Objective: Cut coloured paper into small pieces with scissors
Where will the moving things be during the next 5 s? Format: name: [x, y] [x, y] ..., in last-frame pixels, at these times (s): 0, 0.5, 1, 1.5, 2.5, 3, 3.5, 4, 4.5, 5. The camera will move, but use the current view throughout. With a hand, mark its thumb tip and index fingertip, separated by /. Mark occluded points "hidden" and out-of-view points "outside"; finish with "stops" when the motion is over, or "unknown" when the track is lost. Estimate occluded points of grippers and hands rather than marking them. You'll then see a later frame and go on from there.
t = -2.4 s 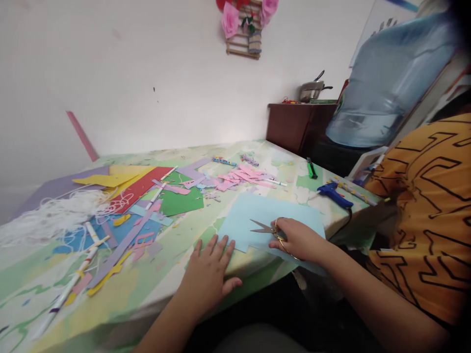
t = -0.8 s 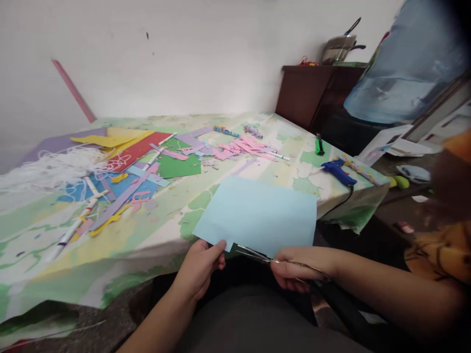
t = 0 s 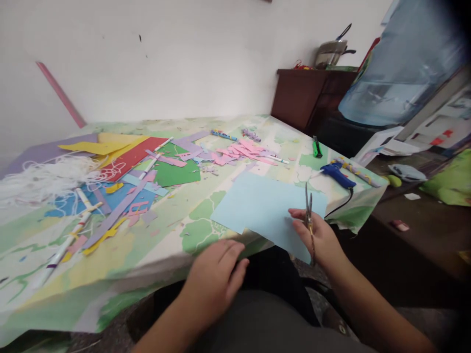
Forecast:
gold-handled scissors: [309, 221] [269, 195] [298, 237] [269, 269] [266, 272] [266, 276] [266, 275] [269, 276] [268, 274] [293, 272]
large light blue paper sheet: [269, 211] [265, 200] [264, 197] [261, 198] [260, 200] [260, 201] [261, 200] [263, 199] [263, 197] [257, 209]
left hand: [244, 259]/[247, 246] [223, 247]/[221, 225] [236, 253]/[245, 244] [245, 236]/[243, 250] [252, 245]/[252, 258] [249, 245]/[248, 259] [251, 245]/[250, 259] [254, 246]/[253, 260] [248, 241]/[247, 255] [224, 259]/[230, 264]
right hand: [292, 223]/[292, 215] [265, 207]/[272, 199] [294, 245]/[292, 254] [267, 272]/[274, 294] [258, 276]/[266, 294] [258, 277]/[264, 297] [260, 278]/[265, 297] [262, 280]/[269, 299] [259, 278]/[270, 297] [292, 280]/[297, 291]

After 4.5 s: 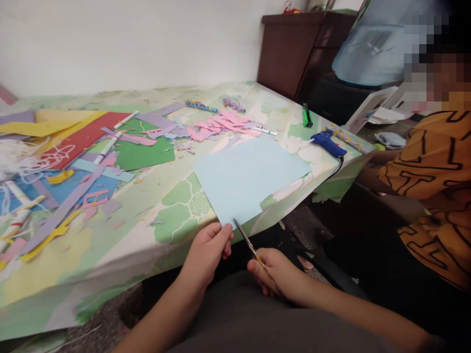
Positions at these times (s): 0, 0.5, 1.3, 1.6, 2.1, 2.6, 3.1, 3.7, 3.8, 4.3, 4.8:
gold-handled scissors: [255, 255] [282, 249] [259, 245] [248, 243] [240, 240] [227, 239] [225, 236] [217, 232] [217, 233] stops
large light blue paper sheet: [247, 175] [241, 188] [234, 198] [234, 202] [233, 199] [233, 197] [237, 198] [234, 194] [234, 195] [229, 194] [228, 192]
left hand: [232, 224]/[232, 239] [205, 246]/[213, 250] [203, 245]/[194, 259] [193, 244]/[179, 257] [193, 236]/[175, 252] [190, 228]/[181, 255] [198, 232]/[193, 250] [191, 230]/[181, 248] [190, 230]/[180, 247] [188, 232]/[176, 250] [189, 235]/[175, 253]
right hand: [245, 261]/[258, 277] [281, 257]/[286, 266] [260, 234]/[281, 275] [247, 231]/[280, 281] [236, 228]/[268, 273] [221, 233]/[248, 271] [219, 228]/[243, 272] [210, 227]/[231, 265] [209, 228]/[229, 263] [207, 241]/[228, 261] [207, 235]/[228, 259]

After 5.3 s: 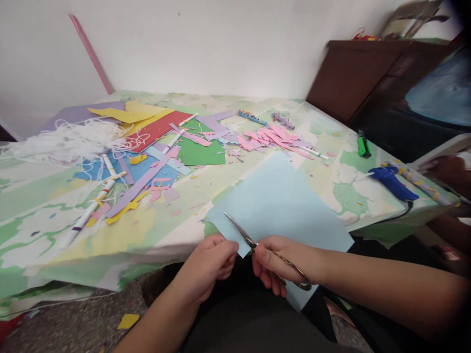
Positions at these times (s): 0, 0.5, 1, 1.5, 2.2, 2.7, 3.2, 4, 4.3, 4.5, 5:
gold-handled scissors: [255, 246] [252, 237] [260, 205] [272, 187] [282, 155] [288, 153] [290, 181] [266, 160] [264, 166] stops
large light blue paper sheet: [281, 215] [280, 208] [285, 201] [289, 224] [285, 218] [285, 217] [285, 220] [315, 198] [312, 196] stops
small light blue paper strip: hidden [228, 225] [224, 209] [221, 196] [234, 211] [220, 250] [223, 181] [247, 161] [253, 163] [253, 164] [255, 159]
left hand: [239, 246]/[226, 261] [235, 235]/[226, 249] [231, 229]/[221, 240] [236, 198]/[234, 181] [239, 226]/[241, 199] [205, 245]/[231, 234] [233, 173]/[230, 183] [258, 151]/[258, 161] [260, 157]/[261, 163] stops
right hand: [256, 246]/[259, 275] [246, 242]/[256, 261] [261, 194]/[264, 236] [277, 172]/[275, 210] [292, 144]/[282, 166] [296, 146]/[281, 171] [290, 192]/[291, 181] [264, 173]/[270, 168] [263, 180]/[270, 174] stops

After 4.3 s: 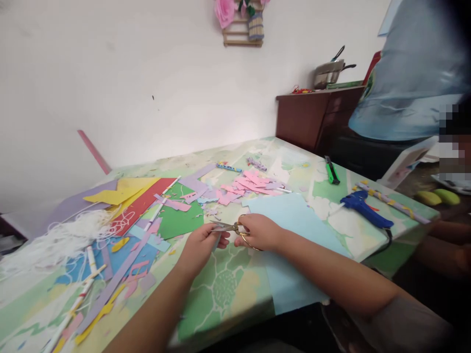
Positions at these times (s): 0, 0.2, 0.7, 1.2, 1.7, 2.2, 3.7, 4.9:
left hand: [223, 228]/[227, 231] [223, 229]/[227, 235] [225, 227]/[228, 233] [225, 228]/[229, 233] [227, 228]/[230, 234] [224, 229]/[228, 234] [224, 231]/[228, 241] [224, 230]/[227, 242]
right hand: [234, 246]/[243, 233] [234, 246]/[244, 235] [237, 244]/[248, 233] [236, 245]/[247, 236] [238, 245]/[250, 236] [238, 248]/[251, 238] [237, 249]/[252, 241] [238, 249]/[252, 242]

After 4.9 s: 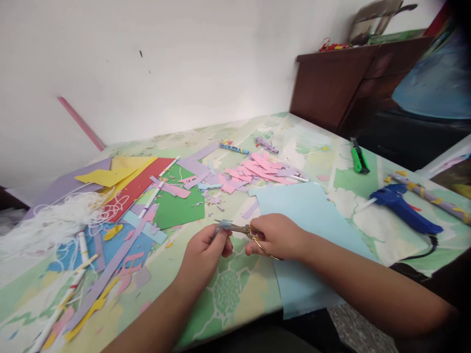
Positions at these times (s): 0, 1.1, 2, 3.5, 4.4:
left hand: [227, 229]/[231, 243] [225, 228]/[229, 248] [225, 235]/[226, 253] [227, 237]/[229, 245] [223, 239]/[227, 255]

